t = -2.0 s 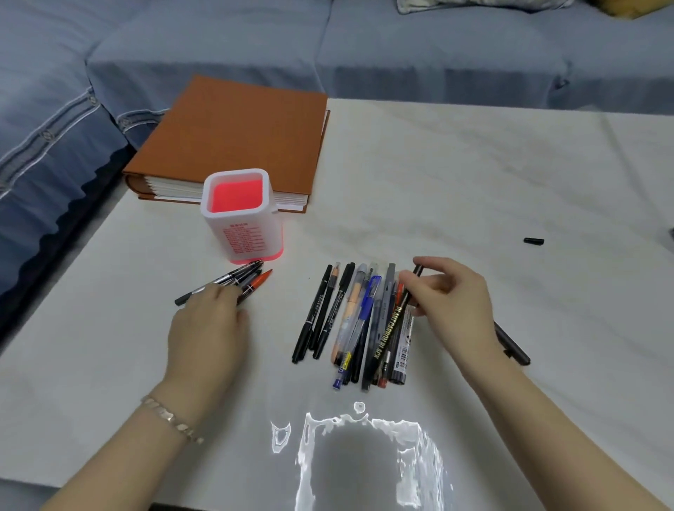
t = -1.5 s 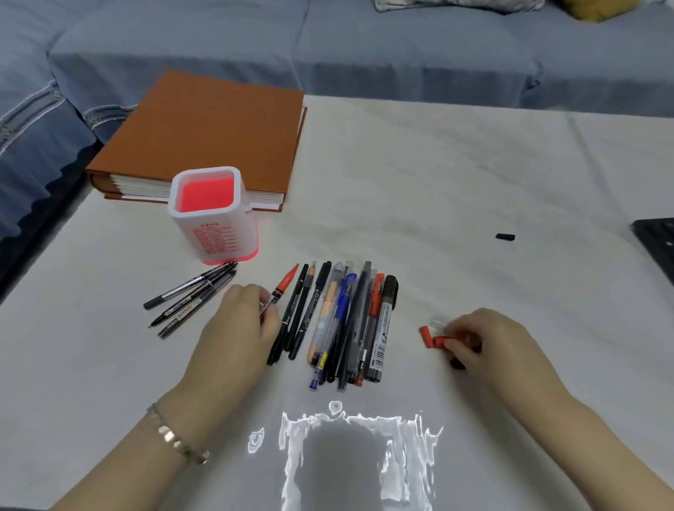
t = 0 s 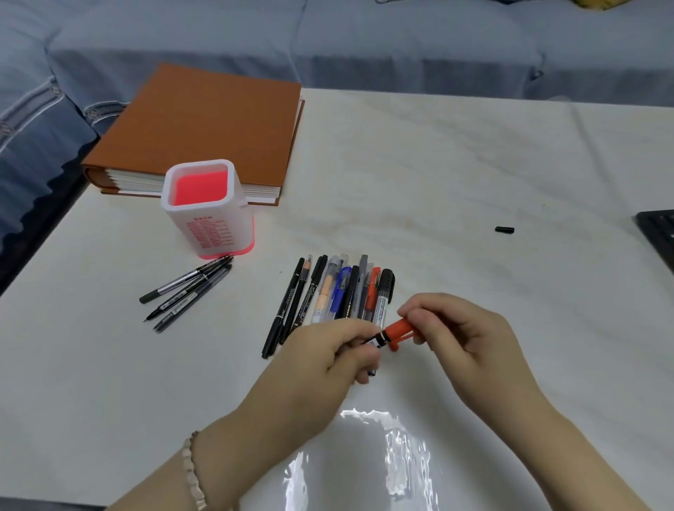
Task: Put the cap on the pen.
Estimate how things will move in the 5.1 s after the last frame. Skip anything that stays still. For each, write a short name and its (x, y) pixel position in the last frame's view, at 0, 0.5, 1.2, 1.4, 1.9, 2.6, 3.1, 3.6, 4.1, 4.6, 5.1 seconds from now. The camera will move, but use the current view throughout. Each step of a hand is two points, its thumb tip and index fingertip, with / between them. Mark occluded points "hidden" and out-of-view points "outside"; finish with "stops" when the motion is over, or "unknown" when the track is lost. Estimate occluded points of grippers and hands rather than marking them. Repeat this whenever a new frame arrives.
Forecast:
red twin-tip marker: (360, 346) (329, 312) (338, 312) (337, 313) (353, 324) (362, 318) (369, 345) (358, 347) (390, 290) (345, 302) (345, 302)
large red cap: (400, 330) (328, 266) (270, 314) (270, 314) (285, 325) (313, 318) (310, 341) (339, 295) (364, 256) (345, 264) (345, 264)
small red cap: (394, 346) (394, 346) (425, 309) (422, 310) (415, 324) (414, 318) (416, 348) (407, 347) (420, 329) (345, 351) (345, 351)
gray gel pen: (193, 298) (193, 298) (193, 298) (193, 298) (193, 298) (193, 298) (193, 298) (193, 298) (199, 286) (255, 292) (369, 310)
left hand: (379, 343)/(397, 351) (343, 294)/(345, 293) (307, 291)/(323, 310) (305, 291)/(321, 310) (325, 317)/(333, 318) (324, 299)/(335, 314) (352, 337)/(354, 353) (337, 341)/(335, 334) (203, 307)/(206, 286) (254, 293)/(266, 295) (358, 312)/(374, 314)
right hand: (412, 312)/(393, 322) (404, 289)/(390, 278) (413, 312)/(410, 309) (410, 312)/(407, 310) (405, 330)/(395, 319) (406, 323)/(391, 314) (407, 345)/(398, 355) (400, 357)/(389, 370) (394, 309)/(367, 290) (357, 335)/(349, 303) (443, 314)/(429, 293)

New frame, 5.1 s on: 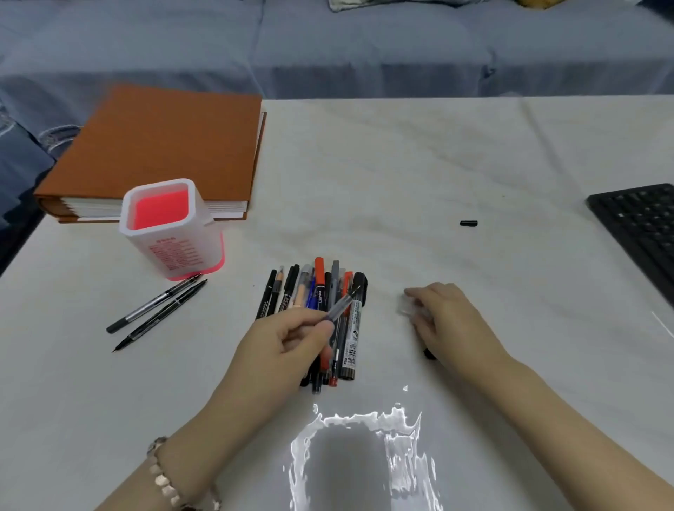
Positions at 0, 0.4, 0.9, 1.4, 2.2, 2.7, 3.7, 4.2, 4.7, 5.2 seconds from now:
gray gel pen: (326, 318) (337, 329) (340, 341) (342, 348) (333, 351) (342, 352) (320, 354) (349, 328) (338, 344) (338, 344)
clear pen cap: (413, 307) (421, 284) (405, 304) (409, 310) (405, 321) (372, 341) (355, 342) (373, 283) (346, 297) (346, 297)
black twin-tip marker: (160, 315) (160, 315) (160, 315) (160, 315) (160, 315) (160, 315) (160, 315) (173, 321) (275, 300) (311, 307)
long dark gray pen cap: (419, 318) (419, 318) (419, 318) (419, 318) (419, 318) (419, 318) (419, 318) (433, 316) (441, 315) (455, 291)
left hand: (328, 319)/(343, 319) (345, 329)/(359, 328) (354, 341)/(370, 345) (357, 346)/(374, 352) (344, 352)/(365, 351) (355, 356)/(360, 342) (313, 336)/(315, 370) (173, 320)/(171, 319) (280, 303)/(286, 294) (315, 300)/(318, 279)
right hand: (416, 311)/(401, 292) (427, 280)/(410, 286) (405, 299)/(390, 298) (421, 307)/(401, 304) (405, 309)/(389, 322) (377, 330)/(358, 342) (336, 334)/(331, 340) (356, 262)/(361, 290) (434, 311)/(435, 297) (452, 295)/(443, 296)

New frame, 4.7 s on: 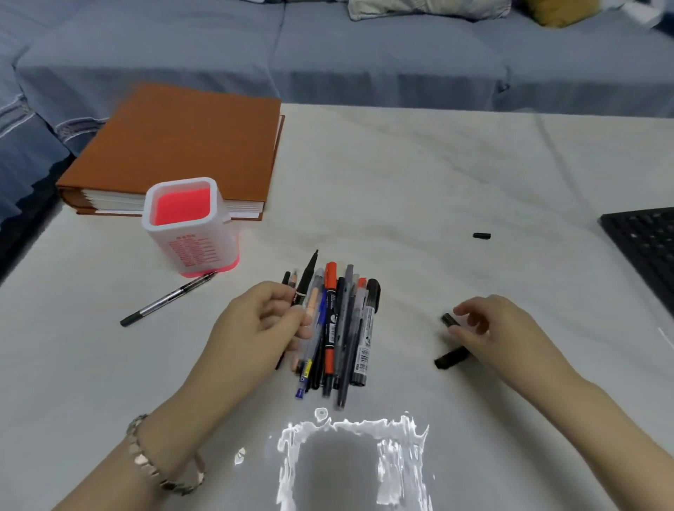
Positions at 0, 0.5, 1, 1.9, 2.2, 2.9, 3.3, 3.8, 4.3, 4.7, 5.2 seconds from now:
black twin-tip marker: (298, 302) (336, 312) (324, 330) (297, 307) (336, 337) (359, 342) (372, 339) (367, 265) (356, 288) (326, 301) (327, 312)
black marker cap with clip: (452, 358) (452, 358) (444, 353) (398, 329) (434, 305) (401, 331) (404, 343) (320, 235) (275, 295) (262, 311) (270, 316)
small black cap: (481, 235) (481, 235) (481, 235) (481, 235) (481, 235) (481, 235) (481, 235) (481, 233) (440, 292) (403, 307) (391, 325)
long dark gray pen cap: (454, 326) (472, 303) (468, 353) (446, 340) (490, 310) (465, 336) (447, 344) (475, 319) (500, 296) (463, 319) (450, 338)
left hand: (297, 306)/(305, 298) (333, 305)/(338, 284) (328, 313)/(333, 300) (299, 288)/(301, 280) (354, 335)/(369, 322) (368, 339)/(389, 329) (386, 336)/(399, 346) (337, 252)/(343, 255) (315, 284)/(316, 295) (299, 296)/(305, 301) (315, 311)/(318, 308)
right hand: (446, 322)/(448, 308) (467, 307)/(457, 307) (437, 353)/(442, 342) (393, 327)/(384, 322) (440, 303)/(429, 297) (406, 344)/(387, 323) (390, 352)/(384, 344) (495, 235)/(486, 232) (441, 287)/(434, 291) (407, 306)/(405, 305) (388, 325)/(389, 318)

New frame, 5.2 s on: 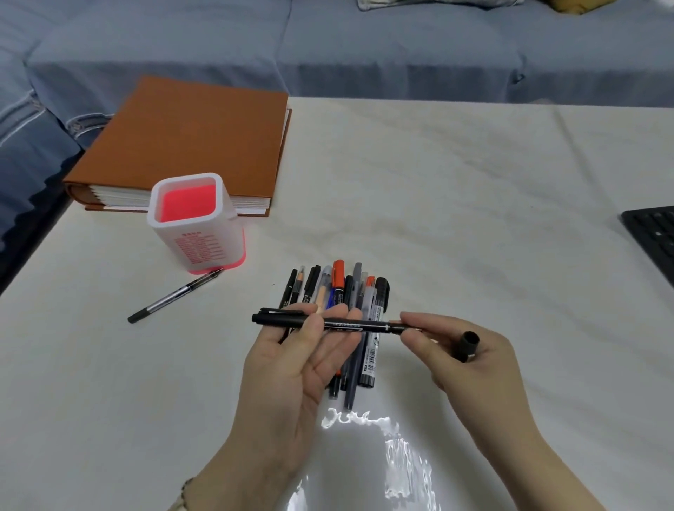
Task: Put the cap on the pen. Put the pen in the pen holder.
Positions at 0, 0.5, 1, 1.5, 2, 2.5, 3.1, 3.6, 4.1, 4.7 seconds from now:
white and pink pen holder: (198, 223) (198, 223) (198, 223) (198, 223) (198, 223) (198, 223) (198, 223) (198, 234) (218, 287) (220, 285)
large red cap: (338, 274) (338, 274) (338, 274) (338, 274) (338, 274) (338, 274) (338, 274) (338, 274) (338, 274) (331, 259)
small red cap: (337, 363) (337, 363) (337, 363) (337, 363) (337, 363) (337, 363) (337, 363) (337, 363) (337, 363) (335, 348)
black twin-tip marker: (335, 323) (332, 320) (297, 325) (290, 327) stops
black marker cap with clip: (276, 317) (279, 306) (311, 284) stops
small black cap: (401, 329) (394, 335) (288, 370) stops
clear pen with black ends: (175, 295) (175, 295) (175, 295) (189, 300) (311, 342) (329, 354) (318, 353) (301, 229) (148, 274) (148, 274)
long dark gray pen cap: (465, 346) (447, 341) (411, 338) (402, 335) (430, 331) (416, 345) (353, 344) (361, 239) (160, 239) (160, 239)
left hand: (322, 312)/(325, 309) (323, 311)/(329, 306) (309, 288)/(297, 275) (182, 306)/(175, 312) (315, 342)/(329, 344) (335, 360)/(345, 350) (332, 339)/(341, 358) (191, 248)/(193, 246) (207, 309)/(201, 294) (237, 316)/(209, 293)
right hand: (398, 327)/(400, 320) (394, 334)/(384, 334) (376, 333)/(373, 328) (372, 333)/(370, 325) (407, 329)/(394, 312) (388, 345)/(372, 332) (340, 352)/(323, 337) (347, 238)/(348, 235) (248, 216)/(261, 206) (316, 278)/(333, 265)

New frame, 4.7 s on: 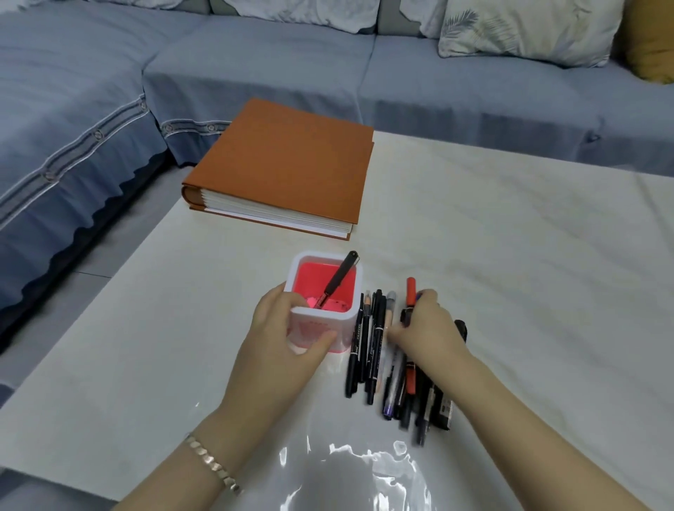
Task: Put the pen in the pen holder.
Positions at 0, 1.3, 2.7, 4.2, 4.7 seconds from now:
white and pink pen holder: (323, 301) (328, 314) (309, 320) (332, 311) (337, 313)
red twin-tip marker: (411, 336) (334, 286) stops
large red cap: (411, 292) (340, 269) stops
blue pen: (397, 369) (364, 271) stops
thick black marker with white label: (449, 379) (445, 365) (312, 306) stops
translucent gel pen: hidden hidden (259, 265) (417, 243) (362, 282)
left hand: (338, 334)/(318, 309) (333, 345)/(303, 263) (324, 346)/(300, 267) (365, 321)/(325, 249) (368, 323)/(330, 252)
right hand: (399, 309)/(414, 299) (420, 340)/(446, 337) (367, 240)/(364, 236) (382, 241)/(418, 203) (383, 237)/(372, 206)

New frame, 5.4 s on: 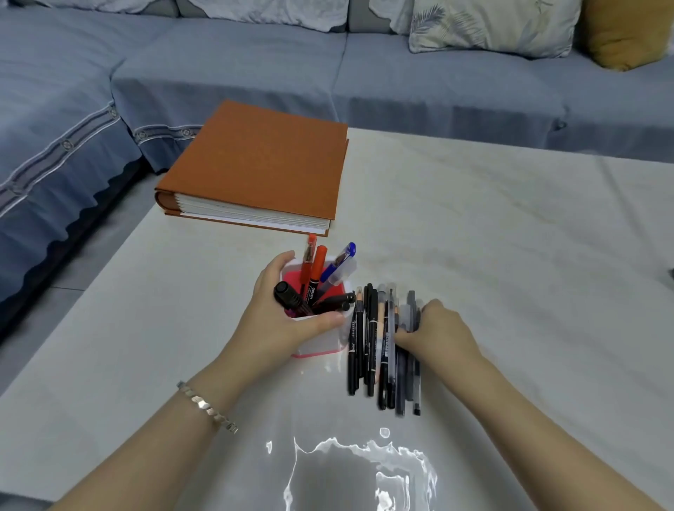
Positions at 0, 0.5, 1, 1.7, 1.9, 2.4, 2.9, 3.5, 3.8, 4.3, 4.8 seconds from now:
black marker with gold lettering: (384, 356) (384, 356) (384, 356) (384, 356) (384, 356) (384, 356) (385, 356) (386, 356) (413, 371) (414, 302) (265, 230)
bunch of gray and black pens: (411, 353) (448, 367) (382, 221) (312, 278) (307, 276) stops
black pencil: hidden (403, 364) (403, 364) (403, 364) (403, 364) (404, 304) (322, 286) stops
peach pen and clear pen bunch: (380, 335) (380, 335) (380, 335) (380, 335) (380, 335) (380, 335) (379, 334) (378, 333) (391, 322) (447, 252) (480, 243)
left hand: (342, 313)/(300, 245) (344, 311)/(299, 245) (343, 312)/(299, 246) (342, 310)/(321, 257) (348, 318)/(319, 262) (345, 315)/(317, 262) (340, 314)/(315, 264) (343, 317)/(316, 260) (344, 316)/(319, 259) (336, 253)/(334, 234) (229, 194)/(247, 222)
right hand: (400, 328)/(421, 322) (423, 332)/(441, 338) (368, 193)/(358, 210) (298, 284)/(304, 221) (351, 252)/(338, 222) (417, 265)/(421, 228) (320, 291)/(308, 285) (373, 331)/(393, 321) (384, 337)/(402, 335) (434, 240)/(421, 262) (446, 245)/(422, 259)

